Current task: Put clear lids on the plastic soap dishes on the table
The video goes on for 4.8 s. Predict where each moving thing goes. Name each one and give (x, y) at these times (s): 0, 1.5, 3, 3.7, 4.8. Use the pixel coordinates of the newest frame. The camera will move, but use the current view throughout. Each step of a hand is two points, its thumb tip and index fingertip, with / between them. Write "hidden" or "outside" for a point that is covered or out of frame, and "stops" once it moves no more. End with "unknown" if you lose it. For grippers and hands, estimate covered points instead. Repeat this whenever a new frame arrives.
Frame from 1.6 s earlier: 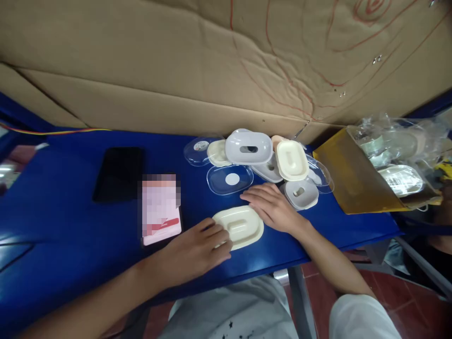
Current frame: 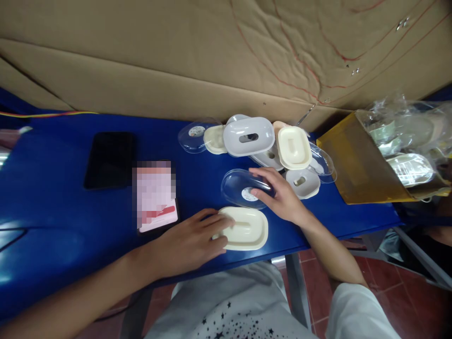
clear lid with sticker: (246, 188) (237, 177) (259, 179) (237, 222) (213, 171)
gray slotted soap tray: (303, 182) (266, 216) (234, 223) (237, 226) (212, 174)
cream soap dish base: (294, 148) (294, 148) (294, 148) (294, 148) (255, 220)
left hand: (223, 245)/(219, 246) (231, 247)/(228, 232) (228, 246)/(236, 230) (226, 240)/(240, 215) (226, 236)/(242, 229)
right hand: (254, 191)/(249, 171) (244, 245)/(240, 225) (281, 189)/(274, 186) (248, 242)/(243, 208) (259, 249)/(249, 238)

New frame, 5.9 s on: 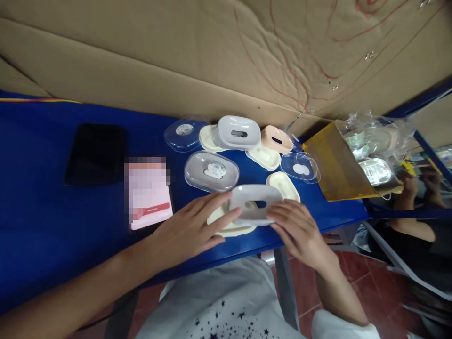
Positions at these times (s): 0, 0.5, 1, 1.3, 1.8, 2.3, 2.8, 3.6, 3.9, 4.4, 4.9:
clear lid with sticker: (298, 167) (298, 167) (298, 167) (298, 167) (298, 167) (298, 167) (298, 165) (239, 225) (234, 225) stops
gray slotted soap tray: (256, 203) (234, 211) (234, 211) (233, 216) (222, 223) (229, 231) (235, 221) (236, 226) stops
gray slotted soap tray: (239, 133) (239, 133) (239, 133) (240, 132) (254, 209) (241, 210) (260, 171) stops
left hand: (223, 231)/(238, 211) (223, 232)/(230, 212) (221, 230)/(230, 213) (221, 234)/(228, 219) (226, 234)/(229, 191) (221, 232)/(231, 195) (221, 233)/(230, 219) (226, 244)/(237, 205) (227, 245)/(238, 206) (223, 246)/(235, 206) (222, 241)/(231, 207)
right hand: (275, 226)/(262, 216) (252, 231)/(239, 224) (250, 229)/(242, 220) (247, 153)/(244, 138) (269, 234)/(259, 222) (263, 228)/(248, 220) (299, 176)/(291, 166) (251, 219)/(246, 195) (234, 251)/(229, 226) (236, 247)/(230, 225) (237, 246)/(224, 233)

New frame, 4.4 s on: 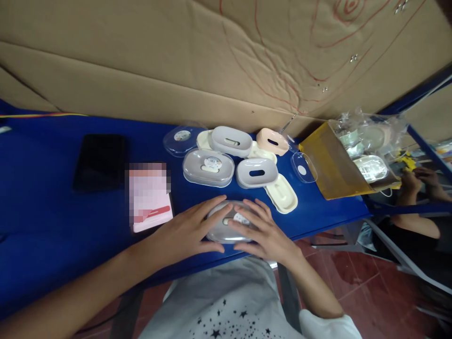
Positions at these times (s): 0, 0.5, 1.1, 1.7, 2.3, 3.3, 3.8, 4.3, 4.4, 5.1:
clear lid with sticker: (232, 221) (233, 223) (224, 205) (201, 192) stops
clear lid with sticker: (303, 168) (303, 168) (303, 168) (303, 168) (303, 168) (303, 168) (287, 190) (251, 223) (251, 225) (245, 222)
gray slotted soap tray: (231, 223) (232, 225) (223, 207) (200, 195) stops
gray slotted soap tray: (256, 172) (256, 172) (256, 172) (256, 172) (257, 219) (244, 224) (244, 223) (246, 218) (246, 217) (244, 220)
cream soap dish base: (282, 194) (282, 194) (281, 193) (252, 201) (240, 233) hidden hidden hidden hidden hidden
left hand: (222, 246)/(232, 207) (220, 241)/(229, 208) (209, 218)/(220, 192) (221, 237)/(242, 228) (217, 233)/(228, 234) (227, 245)/(232, 236) (222, 238)/(230, 236) (217, 231)/(235, 225) (216, 231)/(237, 226) (222, 236)/(240, 225)
right hand: (234, 247)/(227, 226) (235, 246)/(222, 234) (281, 216)/(278, 204) (271, 201)/(261, 188) (272, 244)/(258, 236) (265, 239)/(257, 230) (307, 202)/(299, 195) (275, 195)/(265, 192) (274, 196)/(266, 191) (261, 199)/(250, 195)

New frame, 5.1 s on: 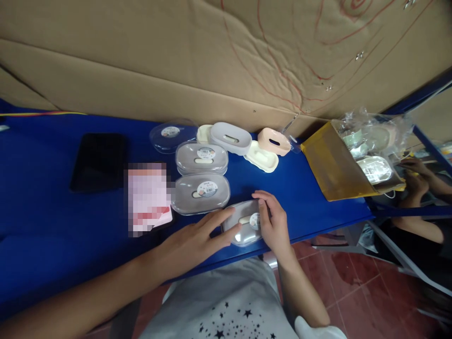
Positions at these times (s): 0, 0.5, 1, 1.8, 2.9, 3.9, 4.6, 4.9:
clear lid with sticker: (246, 223) (244, 224) (245, 223) (259, 213) (303, 190) stops
clear lid with sticker: (292, 142) (292, 142) (292, 142) (297, 150) (307, 167) (304, 167) (275, 199) (247, 228)
gray slotted soap tray: (244, 221) (244, 224) (244, 225) (257, 214) (302, 191) stops
peach slotted soap tray: (274, 141) (274, 141) (274, 141) (274, 141) (275, 152) (251, 222) (248, 225) (247, 229)
cream soap dish base: (262, 156) (262, 156) (260, 157) (266, 175) (241, 216) hidden hidden hidden
left hand: (222, 237)/(241, 227) (228, 238)/(236, 222) (229, 247)/(236, 235) (238, 232)/(256, 226) (238, 237)/(253, 228) (236, 238)/(236, 226) (229, 240)/(240, 218) (231, 242)/(241, 211)
right hand: (262, 200)/(251, 196) (249, 218)/(239, 203) (264, 173)/(263, 161) (291, 158)/(291, 145) (273, 164)/(264, 156) (297, 170)/(305, 161) (283, 218)/(272, 186) (257, 246)/(239, 227)

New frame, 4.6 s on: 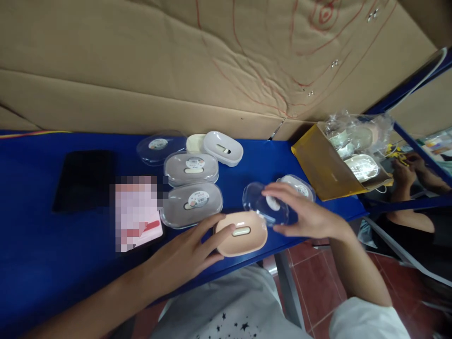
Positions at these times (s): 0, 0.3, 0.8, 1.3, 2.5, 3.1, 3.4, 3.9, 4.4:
clear lid with sticker: (267, 203) (240, 235) (239, 233) (243, 232) (261, 195) stops
clear lid with sticker: (159, 148) (159, 148) (159, 148) (159, 148) hidden (154, 139) (164, 125) (212, 129) (216, 135)
gray slotted soap tray: (223, 148) (223, 148) (223, 148) (234, 153) (232, 149) (230, 146) (224, 148) stops
peach slotted soap tray: (241, 233) (240, 237) (237, 234) (241, 235) (260, 197) stops
cream soap dish base: (196, 143) (196, 143) (196, 143) (196, 143) (226, 158) (222, 155) hidden hidden hidden
left hand: (223, 250)/(233, 226) (225, 252)/(233, 219) (229, 254)/(236, 223) (234, 254)/(234, 226) unknown
right hand: (276, 222)/(263, 192) (253, 253)/(233, 235) (245, 265)/(234, 220) (236, 171)/(233, 159) (243, 160)/(238, 156) (236, 157)/(224, 150) (236, 158)/(214, 148) (239, 160)/(225, 152) (234, 162)/(224, 152)

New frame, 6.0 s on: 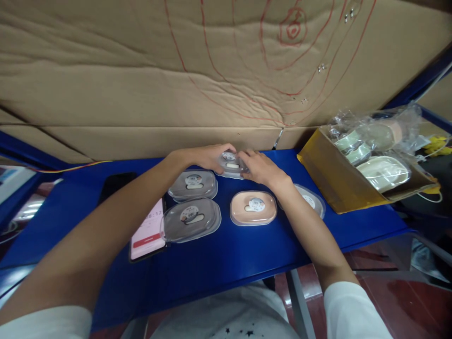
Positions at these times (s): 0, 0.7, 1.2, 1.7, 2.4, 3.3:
clear lid with sticker: (193, 184) (193, 184) (193, 184) (193, 184) (193, 184) (205, 166)
clear lid with sticker: (232, 161) (232, 164) (232, 163) (231, 162) (231, 161) (257, 165)
gray slotted soap tray: (193, 186) (193, 186) (193, 186) (193, 186) (193, 186) (204, 169)
gray slotted soap tray: (232, 165) (232, 168) (232, 166) (231, 166) (231, 165) (257, 168)
left hand: (221, 173)/(235, 155) (219, 177)/(235, 154) (223, 179)/(233, 153) (224, 179)/(237, 156) (226, 176)/(237, 152) (199, 173)/(202, 157)
right hand: (243, 175)/(237, 158) (242, 178)/(232, 163) (244, 174)/(231, 160) (241, 176)/(231, 154) (238, 173)/(234, 152) (257, 172)/(251, 160)

